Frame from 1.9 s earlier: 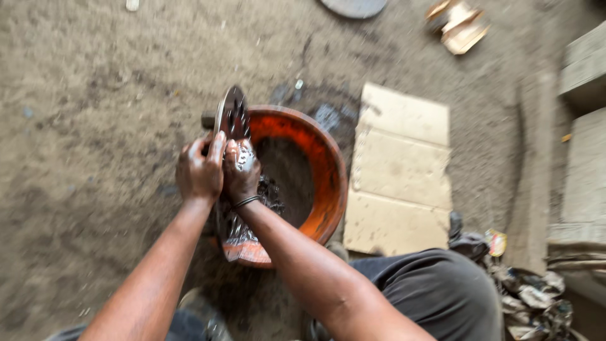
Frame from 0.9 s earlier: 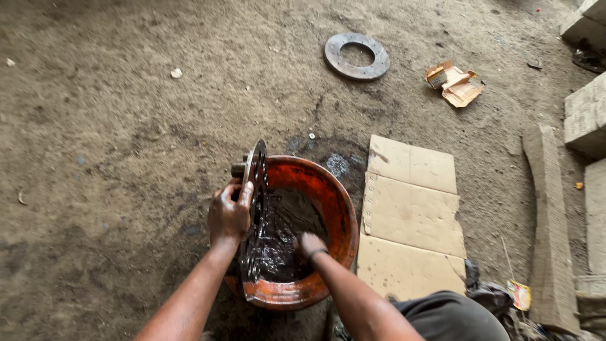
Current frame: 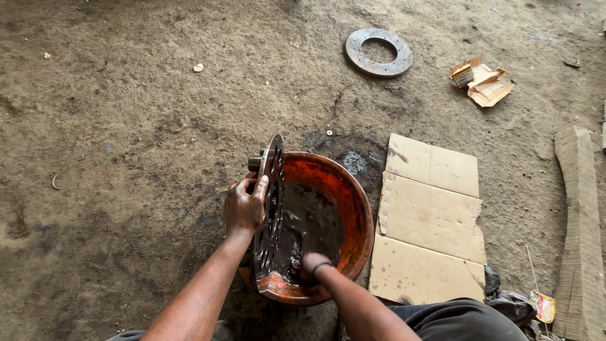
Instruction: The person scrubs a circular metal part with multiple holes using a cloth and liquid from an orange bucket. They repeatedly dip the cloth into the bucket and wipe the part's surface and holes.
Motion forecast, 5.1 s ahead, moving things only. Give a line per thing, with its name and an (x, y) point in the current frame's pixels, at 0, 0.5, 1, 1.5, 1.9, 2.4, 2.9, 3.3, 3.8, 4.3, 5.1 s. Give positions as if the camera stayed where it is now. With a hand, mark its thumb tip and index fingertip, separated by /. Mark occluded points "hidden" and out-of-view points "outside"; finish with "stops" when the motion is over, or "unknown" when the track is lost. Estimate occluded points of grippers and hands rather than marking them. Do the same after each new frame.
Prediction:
dark soaked cloth: hidden hidden hidden (311, 239) (309, 237) (281, 215) (271, 205) (274, 204) (274, 215) (280, 203) (282, 213)
right hand: (303, 275)/(306, 266) (306, 272)/(306, 265) (309, 269)/(301, 249) (314, 263)/(308, 247) (308, 265)/(309, 248) (288, 212)/(289, 213) (267, 229)/(265, 206) (278, 232)/(274, 215) (275, 223)/(267, 219) (285, 217)/(273, 211) (290, 228)/(278, 222)

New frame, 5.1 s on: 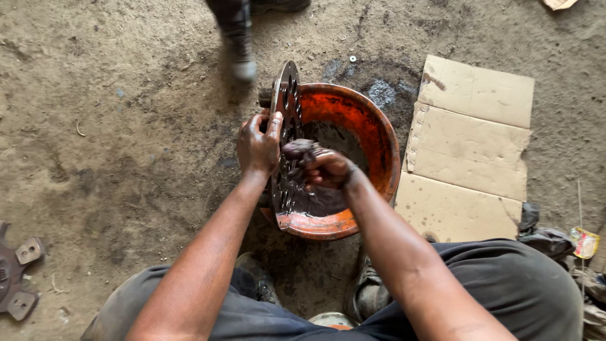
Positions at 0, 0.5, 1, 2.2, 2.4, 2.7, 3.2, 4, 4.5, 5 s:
round metal plate with holes: (286, 140) (289, 142) (291, 148) (300, 139) (297, 140) (303, 137) (309, 136) (305, 138) (316, 136) (314, 132)
dark soaked cloth: (299, 149) (339, 181) (327, 185) hidden hidden hidden hidden (315, 144) (334, 126) (342, 174)
left hand: (276, 113)/(266, 121) (276, 121)/(262, 122) (281, 117)/(272, 120) (305, 108)/(285, 108) (307, 117)/(285, 112) (311, 119)/(290, 103) (317, 131)/(306, 99) (304, 132)/(310, 117) (316, 114)/(311, 86) (317, 107)/(311, 83)
right hand: (309, 165)/(295, 158) (340, 192)/(340, 176) (332, 198)/(335, 193) (304, 144)/(301, 116) (304, 143)/(298, 129) (308, 134)/(301, 118) (312, 139)/(311, 124) (318, 131)/(308, 133) (331, 135)/(337, 126) (340, 168)/(352, 173)

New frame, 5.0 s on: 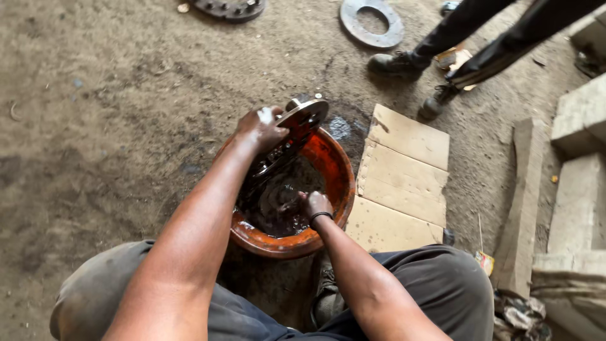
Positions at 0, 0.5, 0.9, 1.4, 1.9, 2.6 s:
dark soaked cloth: (299, 200) (290, 205) (292, 202) (295, 204) (299, 205) (292, 213)
left hand: (286, 131)/(281, 113) (278, 127)/(271, 109) (278, 124)/(267, 110) (283, 120)/(270, 109) (289, 118)/(275, 104) (292, 117)/(277, 102)
right hand: (298, 193)/(309, 200) (300, 201)/(303, 204) (301, 204)/(301, 200) (303, 201)/(309, 197) (303, 205)/(304, 205) (292, 219)/(298, 215)

